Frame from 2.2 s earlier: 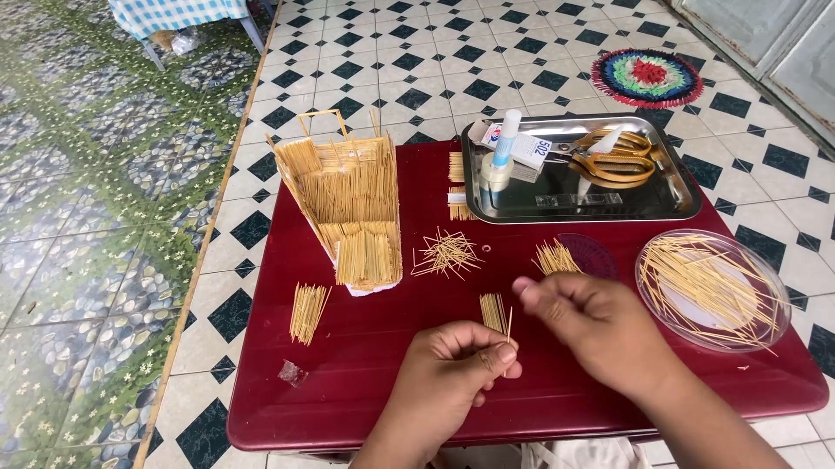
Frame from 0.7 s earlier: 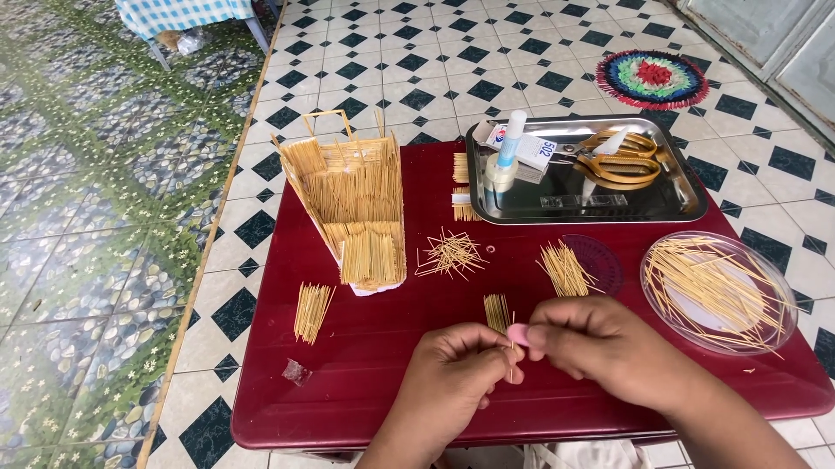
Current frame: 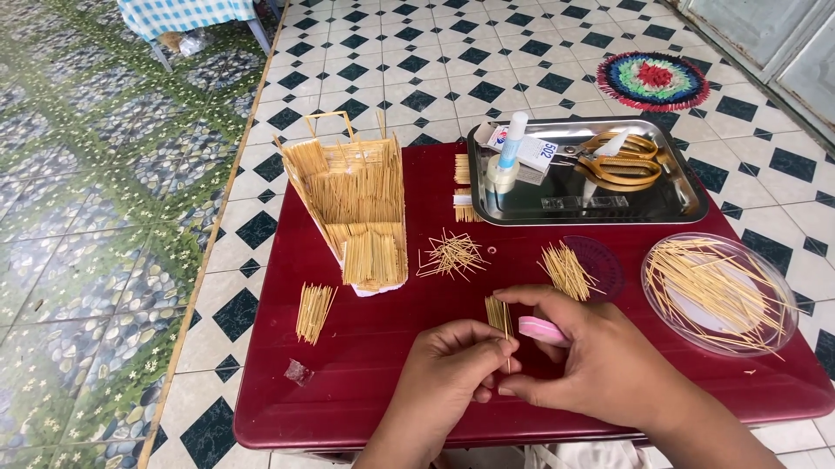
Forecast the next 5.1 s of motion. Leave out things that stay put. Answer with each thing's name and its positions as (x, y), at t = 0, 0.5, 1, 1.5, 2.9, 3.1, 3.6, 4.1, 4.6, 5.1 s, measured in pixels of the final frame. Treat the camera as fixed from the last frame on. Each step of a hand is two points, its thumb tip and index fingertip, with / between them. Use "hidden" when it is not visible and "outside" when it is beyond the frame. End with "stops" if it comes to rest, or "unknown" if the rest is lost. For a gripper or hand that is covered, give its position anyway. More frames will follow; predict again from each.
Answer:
pink nail file: (540, 330) (538, 334) (539, 331) (542, 331) (548, 334) (553, 334) (543, 327) (463, 237) (561, 200) (463, 224)
wooden toothpick: (508, 341) (507, 343) (507, 342) (506, 340) (502, 337) (498, 335) (500, 325) (507, 268) (513, 218) hidden
left hand: (505, 351)/(517, 348) (507, 343)/(510, 352) (506, 342)/(509, 350) (506, 340)/(508, 347) (497, 336)/(506, 346) (496, 334)/(504, 343) (485, 330)/(492, 328) (467, 322)/(481, 315) stops
right hand: (514, 393)/(498, 299) (516, 391)/(502, 303) (521, 391)/(508, 306) (524, 387)/(511, 306) (520, 380)/(518, 314) (523, 370)/(522, 326) (524, 343)/(517, 324) (463, 254)/(478, 257) (538, 218)/(542, 224) (458, 245)/(466, 238)

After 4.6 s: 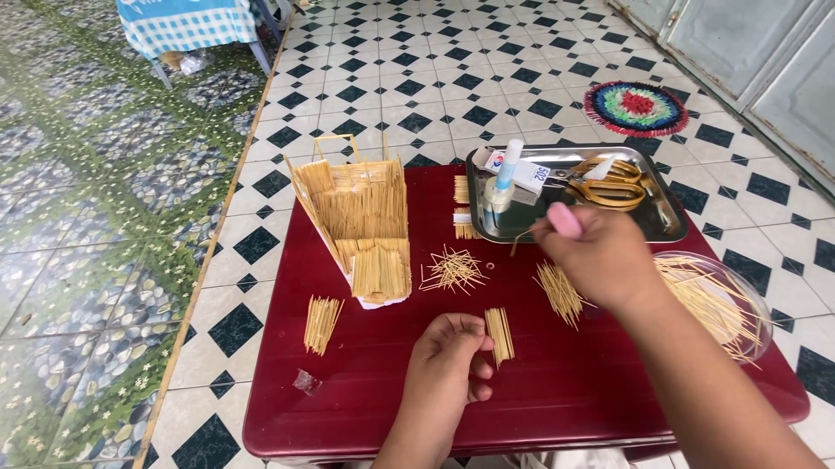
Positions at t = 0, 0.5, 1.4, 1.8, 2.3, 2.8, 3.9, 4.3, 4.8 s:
pink nail file: (564, 220) (470, 242) (429, 301) (439, 255) (644, 227) (722, 292) (714, 276) (678, 280) (569, 313)
left hand: (473, 338)/(488, 327) (473, 338)/(487, 329) (525, 402)/(536, 415) (523, 397)/(533, 411) (525, 381)/(536, 397) (486, 342)/(506, 350) (493, 341)/(513, 349) (494, 341)/(514, 348) (542, 371)/(546, 362)
right hand: (543, 237)/(546, 243) (466, 262)/(473, 256) (452, 326)/(464, 316) (455, 278)/(467, 272) (623, 246)/(638, 245) (695, 318)/(727, 324) (699, 291)/(722, 297) (670, 290)/(689, 304) (548, 332)/(533, 337)

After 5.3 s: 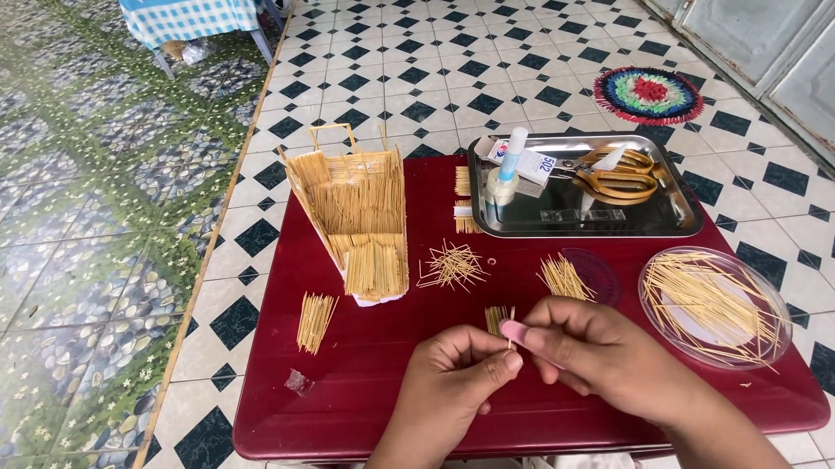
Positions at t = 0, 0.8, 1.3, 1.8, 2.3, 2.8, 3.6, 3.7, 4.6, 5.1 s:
pink nail file: (515, 332) (531, 295) (511, 340) (520, 321) (540, 284) (536, 301) (515, 320) (525, 306) (542, 298) (542, 350)
wooden toothpick: (511, 339) (507, 343) (510, 347) (507, 343) (506, 343) (505, 341) (509, 351) (508, 351) (503, 357) (504, 348)
left hand: (515, 361)/(513, 362) (508, 360)/(517, 362) (513, 365)/(511, 365) (509, 359)/(510, 364) (506, 358)/(509, 363) (499, 350)/(501, 363) (511, 367)/(510, 355) (511, 367)/(513, 359) (503, 360)/(513, 357) (500, 351)/(509, 354)
right hand: (533, 334)/(526, 354) (546, 302)/(535, 319) (527, 344)/(523, 359) (534, 323)/(529, 348) (556, 288)/(541, 308) (554, 299)/(527, 313) (527, 331)/(522, 342) (540, 314)/(533, 324) (547, 300)/(545, 324) (510, 401)/(496, 309)

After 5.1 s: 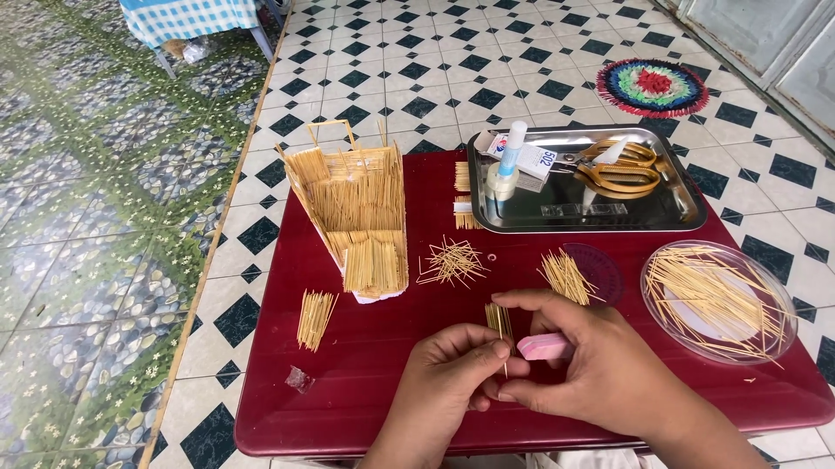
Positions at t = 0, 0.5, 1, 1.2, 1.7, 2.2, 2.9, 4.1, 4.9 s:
pink nail file: (543, 347) (539, 351) (538, 352) (537, 352) (538, 351) (540, 352) (544, 351) (719, 270) (729, 254)
left hand: (500, 347)/(509, 350) (501, 348)/(508, 356) (505, 351)/(510, 354) (506, 354)/(510, 359) (503, 352)/(510, 356) (505, 354)/(513, 359) (492, 343)/(497, 351) (444, 313)/(472, 309) (453, 318)/(480, 317)
right hand: (510, 398)/(495, 305) (516, 404)/(493, 313) (514, 402)/(494, 314) (514, 399)/(494, 313) (517, 400)/(501, 315) (516, 402)/(501, 316) (514, 380)/(498, 311) (701, 281)/(728, 279) (702, 271)/(721, 273)

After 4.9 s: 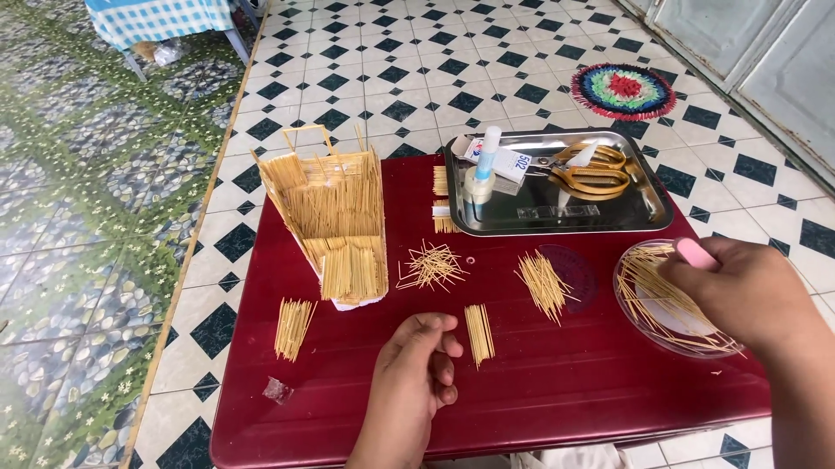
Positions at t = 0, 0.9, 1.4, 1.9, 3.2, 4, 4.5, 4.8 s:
pink nail file: (695, 254) (533, 344) (516, 356) (516, 357) (509, 340) (685, 290) (657, 293) (659, 295)
wooden toothpick: hidden (480, 347) (480, 352) (483, 357) (465, 321) (434, 296) stops
left hand: (432, 325)/(459, 323) (483, 352)/(488, 356) (478, 354)/(489, 357) (480, 358)/(490, 366) (465, 336)/(478, 333) (448, 340)/(466, 325) stops
right hand: (672, 272)/(690, 272) (503, 395)/(481, 314) (492, 401)/(470, 327) (492, 397)/(477, 332) (493, 346)/(488, 327) (675, 311)/(702, 318) (653, 296)/(683, 329) (661, 313)/(684, 331)

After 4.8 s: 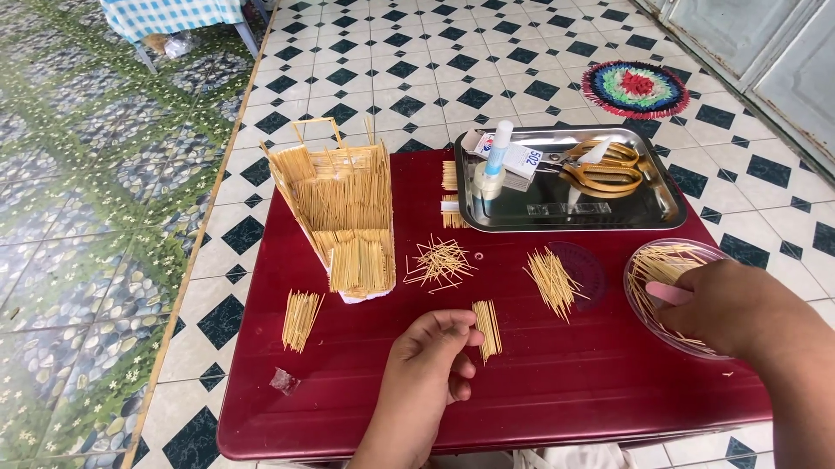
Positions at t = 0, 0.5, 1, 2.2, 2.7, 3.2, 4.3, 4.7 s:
pink nail file: (668, 293) (668, 291) (678, 284) (538, 315) (524, 346) (521, 356) (502, 336) (504, 306)
wooden toothpick: hidden hidden hidden (501, 324) (484, 345) (489, 347) (497, 360) (493, 353)
left hand: (456, 334)/(476, 320) (458, 333)/(476, 321) (457, 332)/(474, 320) (479, 332)/(489, 328) (481, 337)/(488, 337) (491, 349)/(496, 354) (500, 360)/(500, 358) (495, 355)/(503, 354)
right hand: (670, 312)/(693, 330) (652, 305)/(689, 327) (662, 291)/(699, 330) (515, 341)/(513, 348) (494, 389)/(480, 299) (496, 395)/(481, 314) (520, 339)/(517, 352) (517, 312)/(512, 322)

